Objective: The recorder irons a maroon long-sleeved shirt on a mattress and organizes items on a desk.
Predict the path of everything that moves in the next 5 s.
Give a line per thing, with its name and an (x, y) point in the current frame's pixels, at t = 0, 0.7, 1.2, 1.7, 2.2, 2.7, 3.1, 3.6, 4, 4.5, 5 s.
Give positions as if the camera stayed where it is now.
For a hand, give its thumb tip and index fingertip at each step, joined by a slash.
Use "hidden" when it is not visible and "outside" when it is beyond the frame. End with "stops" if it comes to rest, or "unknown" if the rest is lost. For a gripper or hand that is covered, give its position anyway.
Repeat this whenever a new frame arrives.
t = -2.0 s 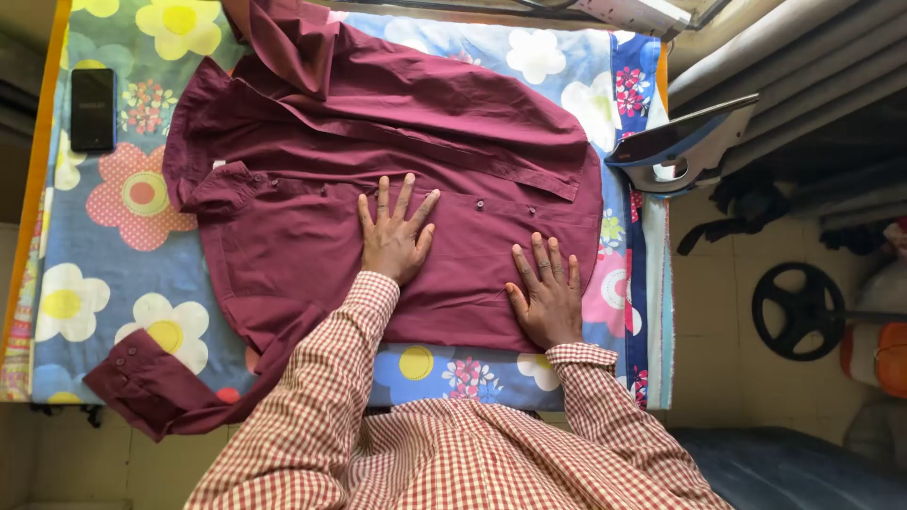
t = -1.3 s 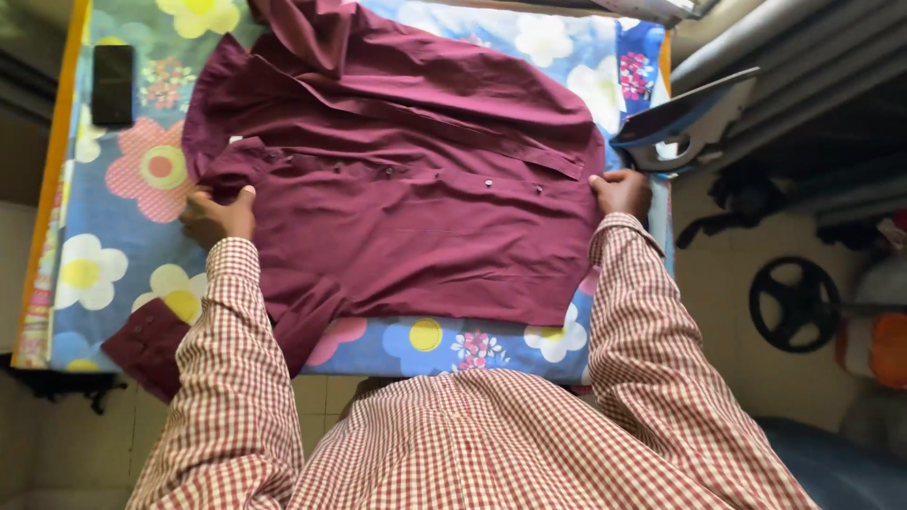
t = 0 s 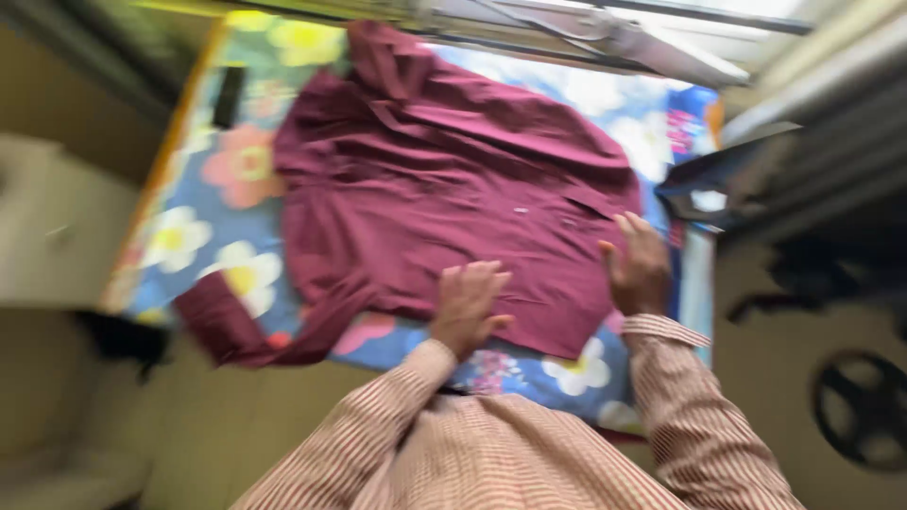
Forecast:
red plastic bowl: hidden outside outside outside outside outside outside outside (15, 225) (38, 239) (18, 231)
left hand: (512, 320)/(504, 273) (496, 368)/(499, 322) (278, 470)/(283, 447) (93, 451)/(110, 430) (20, 353)/(38, 337) outside outside outside outside/(6, 252) (24, 271)/(17, 262) outside
right hand: (601, 240)/(620, 215) (599, 282)/(620, 258) (353, 331)/(367, 307) outside outside outside (2, 192)/(13, 183) (30, 216)/(39, 220) (61, 211)/(74, 216) (102, 230)/(109, 234) (99, 229)/(105, 233)

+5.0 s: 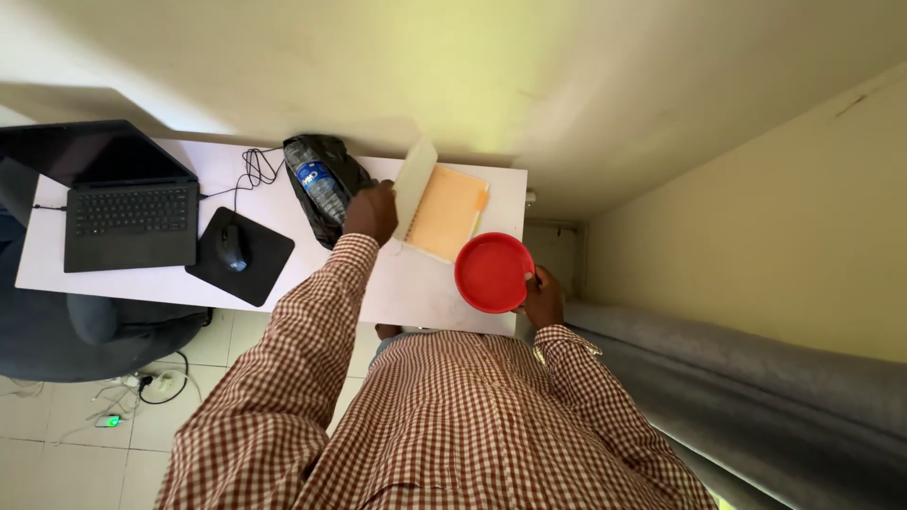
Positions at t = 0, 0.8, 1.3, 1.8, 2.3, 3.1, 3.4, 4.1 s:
red plastic bowl: (495, 272) (509, 278) (488, 296) (523, 366) stops
spiral notebook: (442, 210) (360, 205) (316, 263) stops
black pouch bag: (326, 184) (326, 184) (346, 177) (415, 215) (436, 267) (434, 315) (440, 317) (450, 290)
water bottle with blue label: (320, 186) (320, 186) (320, 186) (391, 210) (421, 258) (426, 332) (449, 327) (500, 290)
left hand: (392, 194)/(391, 195) (467, 230)/(452, 209) (318, 190)/(280, 201) (381, 233)/(361, 242) (357, 293)/(360, 293) (356, 288)/(350, 283) (357, 340)/(363, 318) (375, 352)/(358, 345)
right hand: (527, 273)/(520, 270) (551, 281)/(549, 277) (528, 290)/(530, 285) (519, 299)/(528, 278) (378, 275)/(409, 235) (417, 363)/(423, 315) (420, 346)/(437, 301) (441, 292)/(445, 275)

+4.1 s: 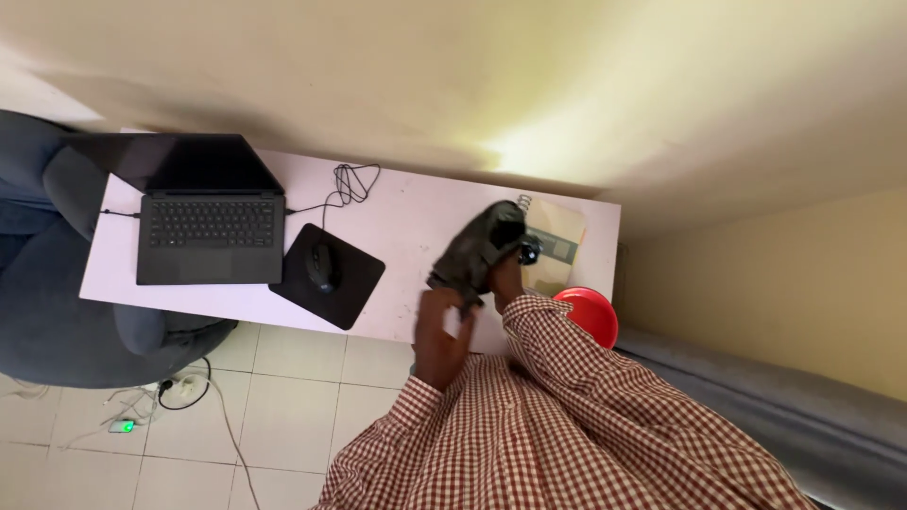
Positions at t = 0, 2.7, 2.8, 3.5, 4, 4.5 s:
left hand: (474, 309)/(460, 304) outside outside outside outside outside
right hand: (487, 255)/(488, 239) outside outside outside outside outside

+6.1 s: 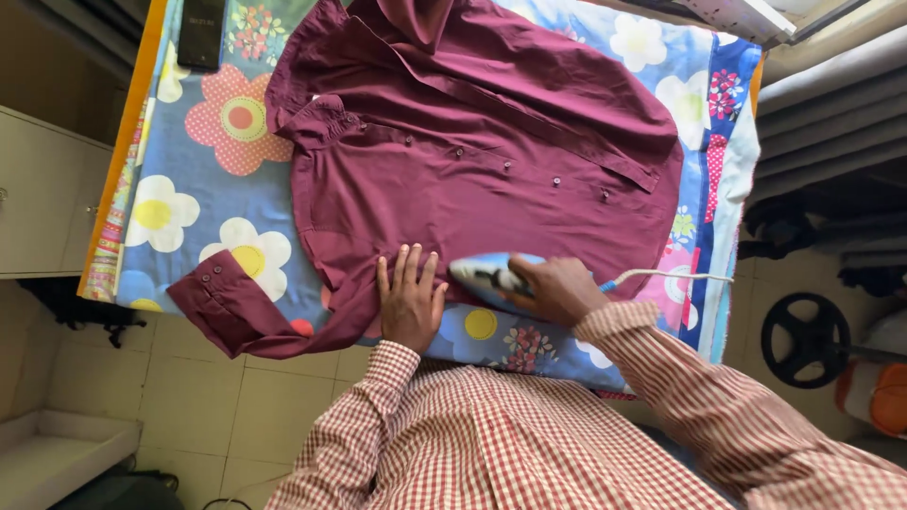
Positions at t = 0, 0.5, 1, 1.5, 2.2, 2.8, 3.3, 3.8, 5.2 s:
blue and white iron: (510, 283) (446, 258) (488, 297) (533, 268) (520, 196) (564, 225) (586, 274) (621, 220) (537, 286)
left hand: (445, 286)/(431, 255) (358, 290)/(324, 290) (351, 283)/(315, 270) (483, 236)/(481, 194) (481, 213)/(485, 176) (491, 201)/(496, 162) (501, 214)/(511, 171) (542, 256)/(550, 210) (451, 228)/(450, 199)
right hand: (502, 289)/(520, 267) (429, 264)/(447, 240) (474, 312)/(489, 289) (522, 257)/(553, 258) (517, 181)/(547, 182) (570, 212)/(601, 220) (593, 256)/(626, 265) (635, 202)/(669, 207) (541, 303)/(561, 281)

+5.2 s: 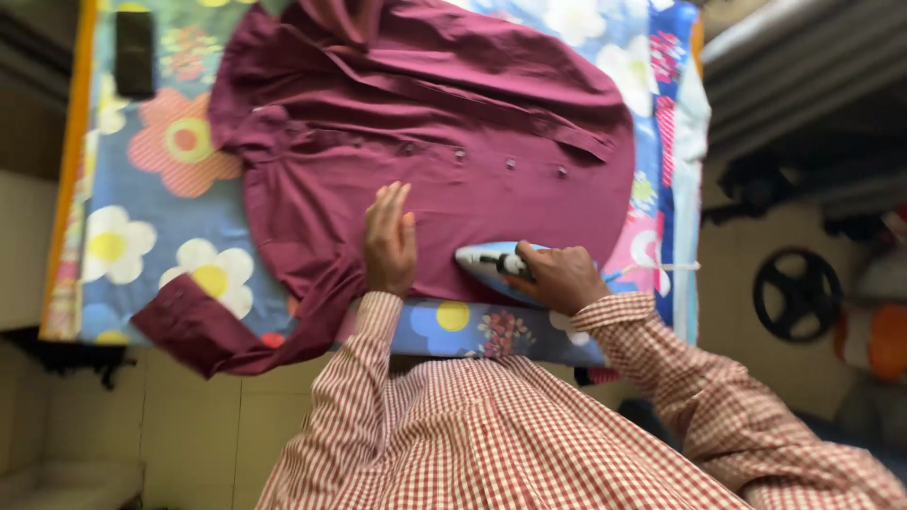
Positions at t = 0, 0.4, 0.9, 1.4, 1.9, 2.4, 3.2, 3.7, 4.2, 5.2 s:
maroon long-sleeved shirt: (418, 153) (418, 153) (418, 153) (401, 140) (377, 132) (372, 131) (386, 135) (387, 134) (379, 137) (391, 150)
blue and white iron: (510, 269) (446, 203) (383, 202) (354, 209) (313, 157) (289, 214) (255, 190) (244, 202) (232, 184) (289, 206)
left hand: (408, 218)/(403, 189) (302, 268)/(281, 248) (307, 134)/(300, 110) (320, 108)/(308, 104) (257, 116)/(241, 99) (228, 149)/(230, 160) (245, 137)/(214, 122) (230, 142)/(222, 137) (219, 117)/(194, 112) (333, 354)/(324, 359)
right hand: (509, 282)/(526, 258) (437, 188)/(455, 165) (375, 184)/(396, 170) (347, 191)/(369, 179) (304, 140)/(329, 140) (280, 207)/(294, 182) (241, 183)/(265, 167) (235, 201)/(256, 182) (217, 178)/(236, 158) (275, 205)/(283, 180)

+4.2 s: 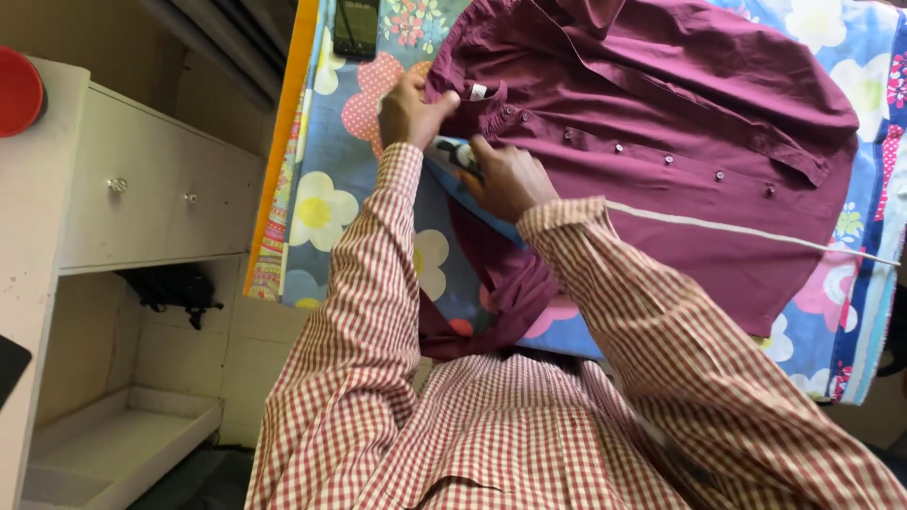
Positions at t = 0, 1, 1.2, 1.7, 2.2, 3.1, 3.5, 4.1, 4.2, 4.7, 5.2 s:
maroon long-sleeved shirt: (631, 153) (633, 160) (644, 161) (629, 170) (629, 172) (628, 171) (625, 167) (624, 161) (624, 162) (617, 160) (616, 164)
blue and white iron: (475, 181) (516, 210) (584, 238) (597, 256) (563, 188) (632, 307) (642, 309) (673, 232) (695, 258) (719, 270) (758, 272)
left hand: (447, 99)/(417, 88) (541, 369)/(522, 370) (543, 361)/(519, 361) (543, 342)/(516, 354) (537, 347)/(512, 363) (531, 347)/(509, 350) (526, 345)/(508, 362) (516, 348)/(505, 355) stops
right hand: (462, 174)/(484, 155) (506, 208)/(515, 182) (574, 232)/(590, 210) (592, 247)/(607, 226) (557, 169)/(584, 161) (628, 300)/(645, 284) (642, 306)/(657, 289) (678, 212)/(704, 206) (695, 233)/(719, 231) (729, 248)/(754, 248) (772, 253)/(799, 251)

